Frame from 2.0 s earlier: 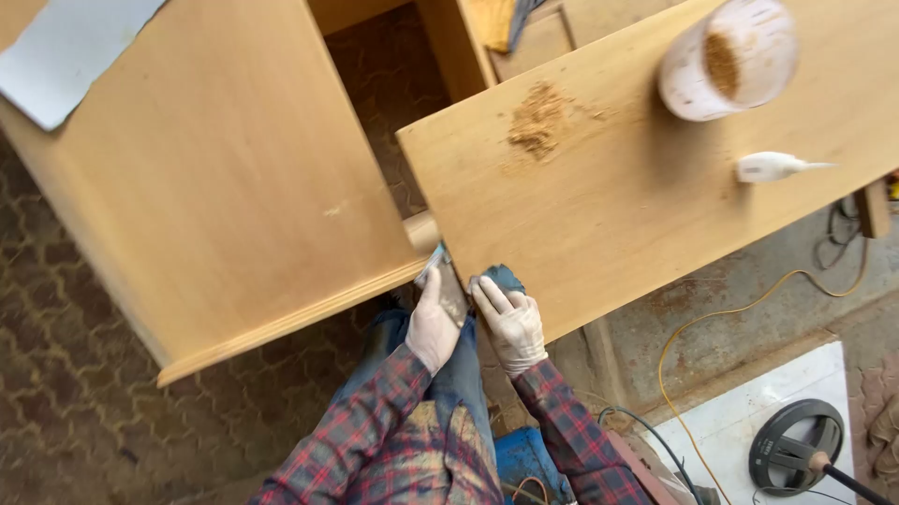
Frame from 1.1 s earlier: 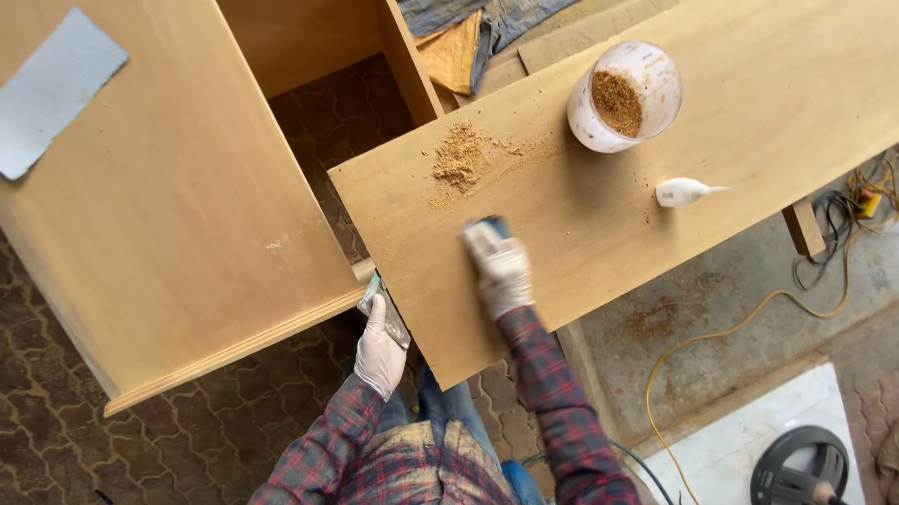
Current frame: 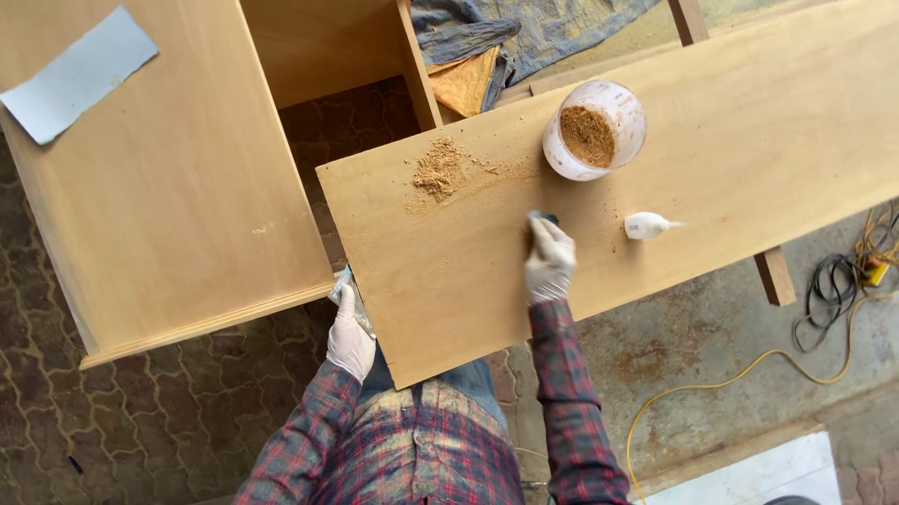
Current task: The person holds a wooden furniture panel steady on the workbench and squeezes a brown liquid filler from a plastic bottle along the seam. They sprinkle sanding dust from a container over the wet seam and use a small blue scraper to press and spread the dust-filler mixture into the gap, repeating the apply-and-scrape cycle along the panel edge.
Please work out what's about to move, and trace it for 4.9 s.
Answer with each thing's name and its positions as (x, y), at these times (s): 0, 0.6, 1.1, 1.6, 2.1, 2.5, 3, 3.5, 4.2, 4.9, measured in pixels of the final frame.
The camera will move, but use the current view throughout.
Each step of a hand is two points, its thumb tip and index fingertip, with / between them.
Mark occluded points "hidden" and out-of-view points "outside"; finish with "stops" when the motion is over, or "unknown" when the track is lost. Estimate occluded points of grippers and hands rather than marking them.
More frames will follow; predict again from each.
small blue scraper: (544, 220) (548, 220) (451, 253) (492, 220) (596, 203) (617, 186) stops
white squeeze bottle with nozzle: (648, 226) (648, 226) (648, 226) (648, 226) (648, 226) (648, 226) (648, 226) (626, 238) (403, 303) (395, 296)
right hand: (543, 236)/(537, 213) (554, 247)/(536, 221) (445, 269)/(437, 266) (506, 238)/(488, 217) (595, 214)/(594, 197) (598, 238)/(614, 217) (625, 255)/(633, 254) (614, 238)/(639, 232) (427, 314)/(415, 293) (422, 305)/(406, 285)

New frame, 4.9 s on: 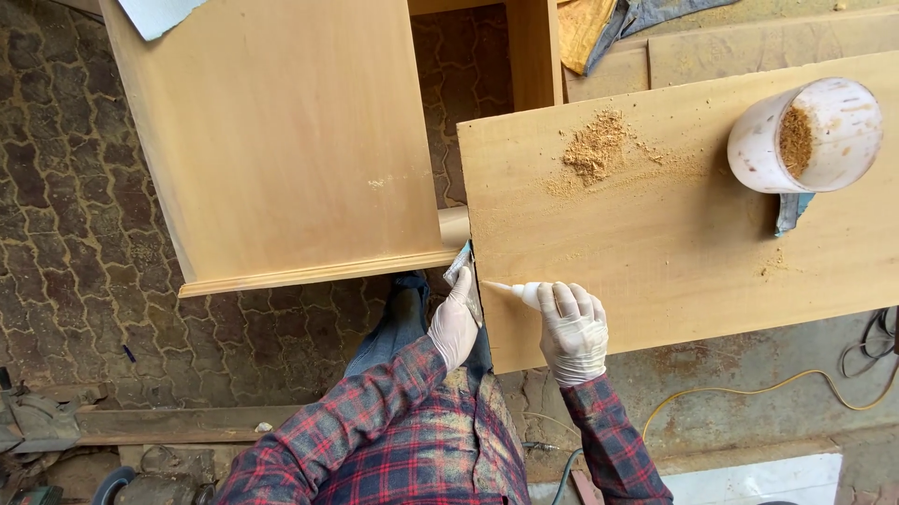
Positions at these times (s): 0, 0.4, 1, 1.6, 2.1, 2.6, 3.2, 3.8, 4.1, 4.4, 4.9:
white squeeze bottle with nozzle: (532, 295) (531, 295) (528, 293) (537, 292) (552, 289) (564, 289) (583, 284) (605, 280) (610, 280) (602, 281) (622, 278)
right hand: (550, 307)/(544, 284) (552, 308)/(542, 284) (549, 308)/(539, 282) (558, 306)/(546, 283) (572, 305)/(562, 281) (583, 306)/(576, 282) (597, 301)/(595, 278) (616, 294)/(619, 273) (621, 294)/(625, 273) (616, 299)/(616, 275) (631, 294)/(636, 272)

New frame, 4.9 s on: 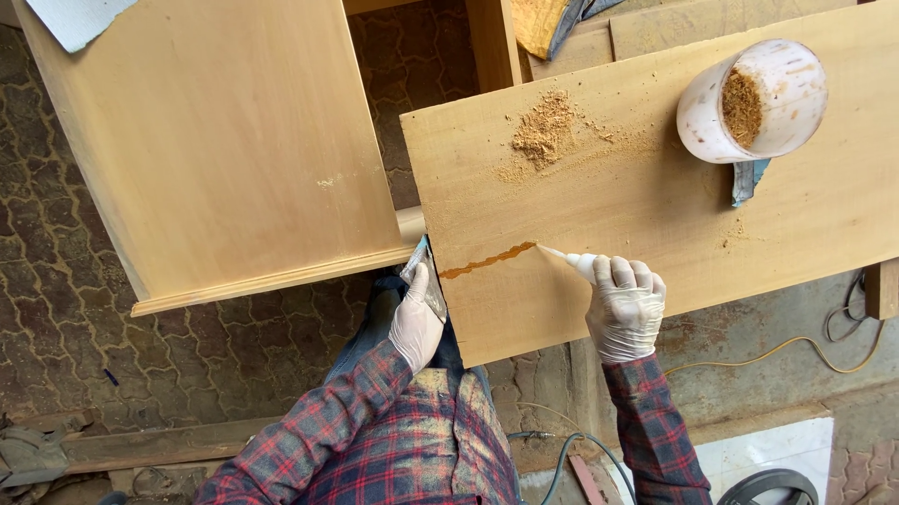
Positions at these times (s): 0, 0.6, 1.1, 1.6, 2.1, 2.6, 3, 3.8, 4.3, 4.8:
white squeeze bottle with nozzle: (584, 264) (597, 262) (608, 259) (620, 253) (631, 251) (642, 251) (649, 252) (666, 248) (673, 247) (696, 245)
metal putty blade with blue edge: (424, 274) (421, 274) (420, 275) (420, 276) (419, 278) (416, 281) (416, 282) (412, 285) stops
left hand: (417, 267)/(446, 256) (414, 267)/(439, 256) (412, 267)/(439, 255) (412, 267)/(438, 255) (413, 267)/(434, 252) (410, 268)/(431, 253) (408, 270)/(427, 257) (405, 270)/(422, 258) (402, 273)/(420, 260) (398, 276)/(418, 264)
right hand: (596, 279)/(599, 257) (607, 274)/(611, 254) (619, 273)/(622, 252) (631, 272)/(634, 248) (641, 268)/(644, 246) (649, 269)/(653, 246) (657, 267)/(663, 246) (672, 263)/(678, 242) (678, 264)/(685, 243) (702, 262)/(704, 243)

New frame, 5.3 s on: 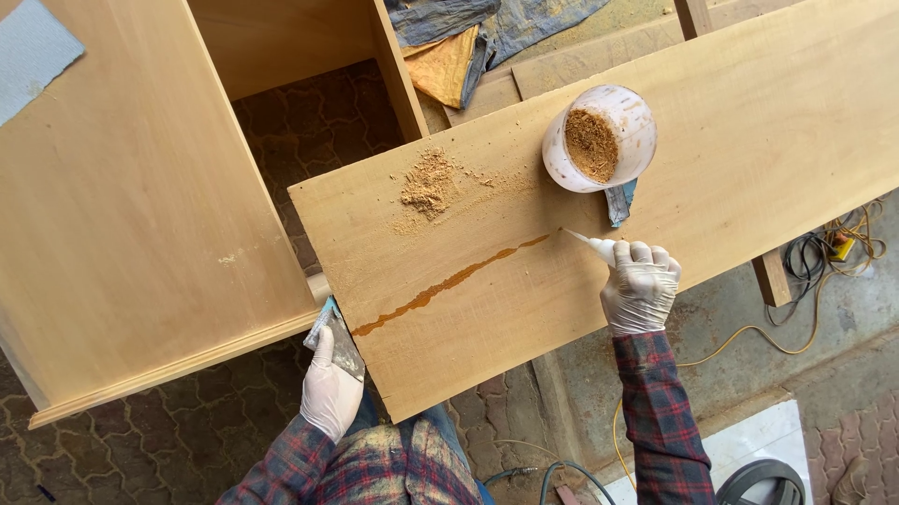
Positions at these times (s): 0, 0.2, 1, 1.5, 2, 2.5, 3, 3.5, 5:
small blue scraper: (620, 202) (620, 202) (620, 202) (620, 202) (620, 202) (620, 202) (512, 213) (459, 229) (495, 274)
white squeeze bottle with nozzle: (605, 250) (613, 249) (558, 261) (595, 253) (708, 211) (678, 196) stops
right hand: (617, 259)/(617, 245) (628, 262)/(625, 245) (577, 275)/(573, 251) (612, 264)/(608, 248) (682, 207)/(717, 208) (616, 210)/(641, 202) (539, 230)/(533, 216) (504, 241)/(469, 232) (510, 287)/(499, 279)

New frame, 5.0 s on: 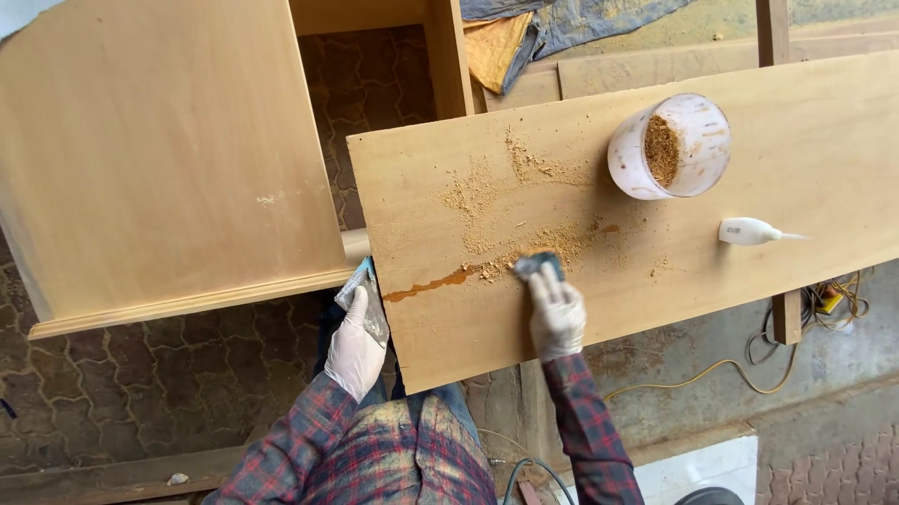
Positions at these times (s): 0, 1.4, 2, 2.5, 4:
small blue scraper: (538, 267) (463, 194) (444, 253) (464, 260) (417, 242)
metal putty blade with blue edge: (365, 299) (364, 284) (368, 286) (368, 281) (363, 286)
right hand: (545, 284)/(537, 273) (479, 202)/(468, 196) (452, 275)/(449, 265) (475, 278)/(470, 268) (441, 258)/(430, 264)

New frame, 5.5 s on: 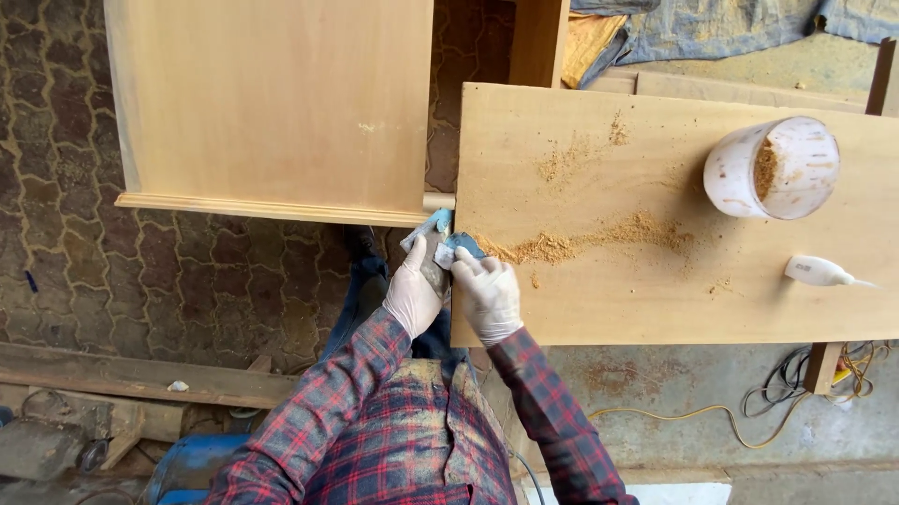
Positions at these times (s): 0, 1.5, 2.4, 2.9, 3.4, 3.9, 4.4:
small blue scraper: (458, 250) (536, 253) (566, 247) (604, 249) (701, 252) (700, 243) (700, 233)
metal putty blade with blue edge: (431, 245) (436, 244) (437, 252) (443, 254) (454, 254) stops
left hand: (417, 233)/(448, 219) (426, 235)/(450, 226) (429, 239)/(455, 232) (433, 243)/(454, 235) (447, 244)/(464, 233) stops
right hand: (473, 269)/(460, 260) (535, 282)/(527, 275) (572, 275)/(566, 259) (607, 277)/(604, 262) (687, 273)/(691, 258) (688, 274)/(692, 244) (690, 256)/(692, 227)

